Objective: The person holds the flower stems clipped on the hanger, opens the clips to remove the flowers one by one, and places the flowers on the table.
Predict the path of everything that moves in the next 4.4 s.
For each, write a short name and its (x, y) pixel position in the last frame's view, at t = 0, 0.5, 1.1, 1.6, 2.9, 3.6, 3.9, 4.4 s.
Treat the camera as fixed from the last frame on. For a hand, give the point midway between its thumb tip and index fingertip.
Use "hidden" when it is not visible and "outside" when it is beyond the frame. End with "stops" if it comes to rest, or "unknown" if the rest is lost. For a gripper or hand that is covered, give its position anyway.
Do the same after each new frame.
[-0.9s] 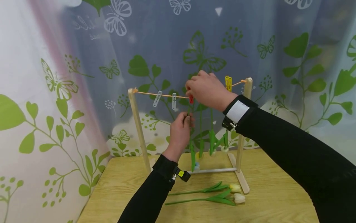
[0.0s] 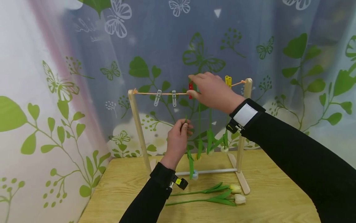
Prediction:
light blue tulip: (189, 152) (189, 155) (190, 155) (192, 156) (202, 154) (205, 160) (205, 161) (204, 169)
left hand: (189, 123) (188, 125) (188, 125) (187, 125) (173, 143) (176, 156) (177, 160) (177, 167)
right hand: (189, 88) (201, 97) (196, 143) (191, 157) (207, 155) (210, 158) (208, 161) (207, 167)

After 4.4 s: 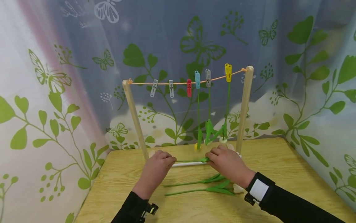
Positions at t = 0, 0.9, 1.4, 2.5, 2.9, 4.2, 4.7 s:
light blue tulip: (203, 160) (204, 171) (204, 178) (203, 183) stops
left hand: (176, 159) (177, 171) (178, 177) (179, 186) (178, 186) (183, 175) (185, 163)
right hand: (206, 159) (206, 168) (206, 175) (206, 181) (207, 182) (201, 168) (202, 150)

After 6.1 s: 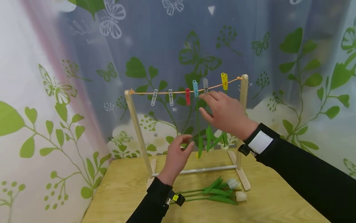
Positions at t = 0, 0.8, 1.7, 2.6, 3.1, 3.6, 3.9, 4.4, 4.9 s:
yellow tulip: (199, 132) (199, 132) (199, 132) (201, 135) (202, 136) (201, 139) (199, 141) (198, 146) (194, 147)
left hand: (193, 138) (195, 124) (198, 113) (199, 106) (200, 106) (200, 109) (198, 111) (196, 116) (193, 120)
right hand: (199, 104) (194, 89) (192, 84) (193, 87) (193, 89) (193, 88) (194, 89) (194, 85) (201, 91)

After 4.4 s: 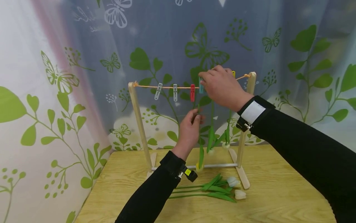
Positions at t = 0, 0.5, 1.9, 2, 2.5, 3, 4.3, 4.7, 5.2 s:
yellow tulip: (200, 144) (197, 144) (200, 148) (200, 147) (204, 150) (205, 155) (203, 176) (203, 178) (202, 181)
left hand: (199, 112) (196, 117) (183, 124) (181, 125) (176, 139) (175, 153) (177, 177) (177, 180) (177, 184)
right hand: (200, 81) (207, 88) (200, 152) (202, 151) (207, 150) (211, 155) (210, 173) (210, 176) (209, 178)

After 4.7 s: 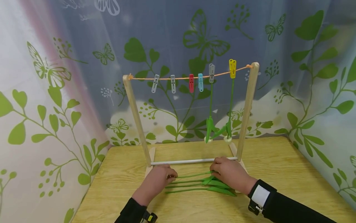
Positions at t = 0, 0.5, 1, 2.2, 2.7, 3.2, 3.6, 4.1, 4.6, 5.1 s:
yellow tulip: (203, 173) (202, 177) (202, 180) (201, 182) (201, 181) (201, 178) stops
left hand: (176, 176) (176, 179) (176, 181) (175, 184) (175, 185) (176, 180) (181, 172) (186, 166) (195, 156) (198, 135)
right hand: (210, 171) (209, 173) (209, 176) (207, 179) (208, 178) (206, 169) (208, 162) (213, 146) (212, 127) (212, 109)

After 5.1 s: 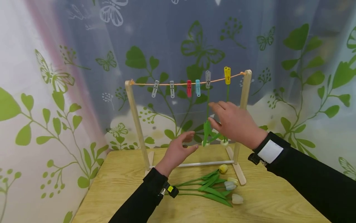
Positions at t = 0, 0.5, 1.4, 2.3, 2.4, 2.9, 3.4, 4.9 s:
white tulip: (207, 120) (207, 120) (207, 120) (207, 123) (208, 123) (207, 124) (207, 125) (205, 137)
left hand: (195, 138) (199, 119) (206, 101) (212, 95) (212, 95) (212, 97) (213, 98) (212, 111)
right hand: (208, 112) (212, 91) (209, 73) (205, 78) (205, 78) stops

